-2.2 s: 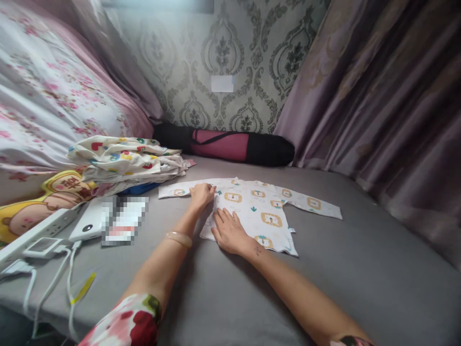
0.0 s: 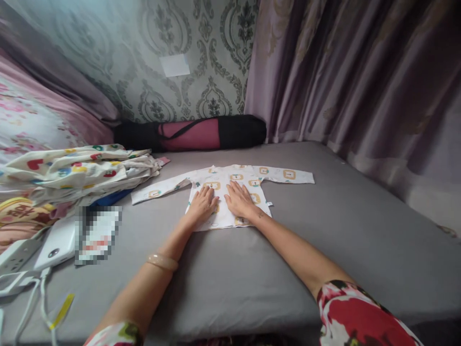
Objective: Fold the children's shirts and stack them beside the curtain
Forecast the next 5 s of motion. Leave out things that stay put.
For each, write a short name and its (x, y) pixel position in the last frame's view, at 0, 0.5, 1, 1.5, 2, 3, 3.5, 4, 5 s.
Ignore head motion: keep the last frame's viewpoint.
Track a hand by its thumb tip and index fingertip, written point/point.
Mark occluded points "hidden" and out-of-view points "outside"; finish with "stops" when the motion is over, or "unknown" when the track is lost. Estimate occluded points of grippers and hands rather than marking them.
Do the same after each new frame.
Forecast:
left hand: (215, 197)/(214, 190) (214, 202)/(206, 192) (220, 208)/(213, 197) (227, 214)/(220, 200) (223, 212)/(218, 200) (219, 208)/(210, 198) (219, 209)/(209, 197) stops
right hand: (226, 195)/(226, 185) (238, 206)/(240, 193) (240, 203)/(242, 195) (231, 178)/(237, 171) (233, 173)/(240, 166) (210, 167)/(208, 167) (213, 166)/(213, 166) (213, 165)/(212, 165) (222, 174)/(230, 166)

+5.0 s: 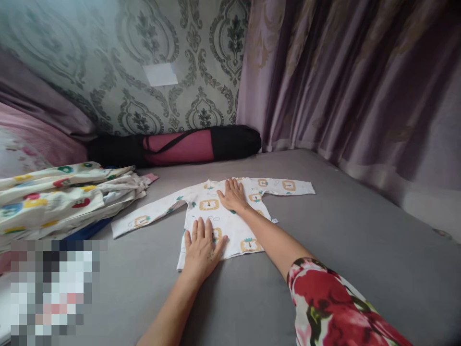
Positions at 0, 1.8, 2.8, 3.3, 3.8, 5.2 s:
left hand: (223, 237)/(208, 221) (243, 246)/(242, 230) (259, 189)/(258, 183) (266, 195)/(259, 181) (268, 196)/(258, 180) (208, 188)/(206, 184)
right hand: (219, 190)/(226, 180) (297, 186)/(311, 184) (310, 159)/(310, 157) (289, 149)/(292, 149) (282, 151)/(284, 148) (256, 177)/(251, 172)

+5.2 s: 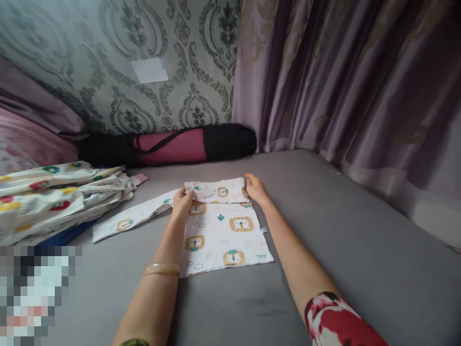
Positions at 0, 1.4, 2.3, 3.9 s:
left hand: (195, 191)/(194, 187) (206, 198)/(207, 192) (210, 199)/(202, 191) (165, 194)/(166, 194)
right hand: (248, 180)/(243, 174) (244, 192)/(247, 196) (229, 189)/(237, 179) (181, 201)/(187, 190)

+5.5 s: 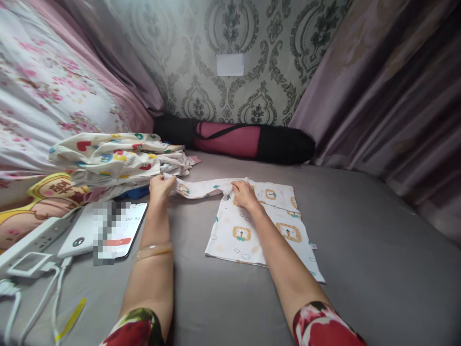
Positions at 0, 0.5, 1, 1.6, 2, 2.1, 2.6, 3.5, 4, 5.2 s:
right hand: (233, 186)/(229, 184) (225, 192)/(224, 189) (223, 189)/(224, 179) (279, 183)/(265, 181) (288, 178)/(271, 180) (285, 180)/(277, 179) (286, 196)/(287, 183) (234, 176)/(232, 178) (233, 174)/(232, 175) (236, 183)/(237, 176)

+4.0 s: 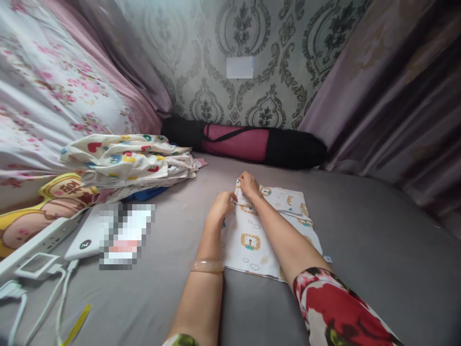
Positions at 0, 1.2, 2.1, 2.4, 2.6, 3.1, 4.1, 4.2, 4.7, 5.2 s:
left hand: (229, 205)/(238, 202) (238, 192)/(242, 187) (239, 201)/(244, 198) (240, 201)/(244, 199) (240, 201)/(244, 198) (240, 201)/(244, 198) (237, 202)/(245, 197) (237, 203)/(245, 196) (234, 200)/(240, 194) (235, 194)/(233, 194)
right hand: (240, 178)/(239, 179) (244, 187)/(245, 180) (260, 195)/(264, 188) (271, 196)/(279, 190) (275, 197)/(284, 192) (280, 199)/(289, 193) (279, 193)/(287, 189) (279, 193)/(286, 189) (259, 193)/(262, 187) (237, 193)/(238, 184)

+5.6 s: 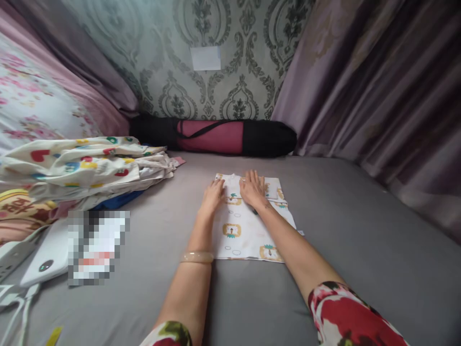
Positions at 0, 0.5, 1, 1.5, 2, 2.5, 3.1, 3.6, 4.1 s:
white children's shirt with lion print: (250, 212) (250, 212) (250, 212) (254, 217) (254, 219) (253, 219) (264, 259) (258, 235) (254, 222)
left hand: (223, 191)/(225, 183) (229, 192)/(226, 186) (215, 203)/(206, 192) (209, 250)/(202, 228) (206, 253)/(210, 236) (203, 251)/(217, 240) (189, 325)/(211, 305) (213, 228)/(210, 233) (213, 206)/(217, 203)
right hand: (241, 182)/(246, 174) (263, 189)/(267, 181) (292, 248)/(286, 226) (308, 265)/(299, 250) (310, 263)/(301, 254) (310, 257)/(294, 249) (366, 330)/(333, 318) (314, 232)/(307, 233) (299, 209)/(296, 207)

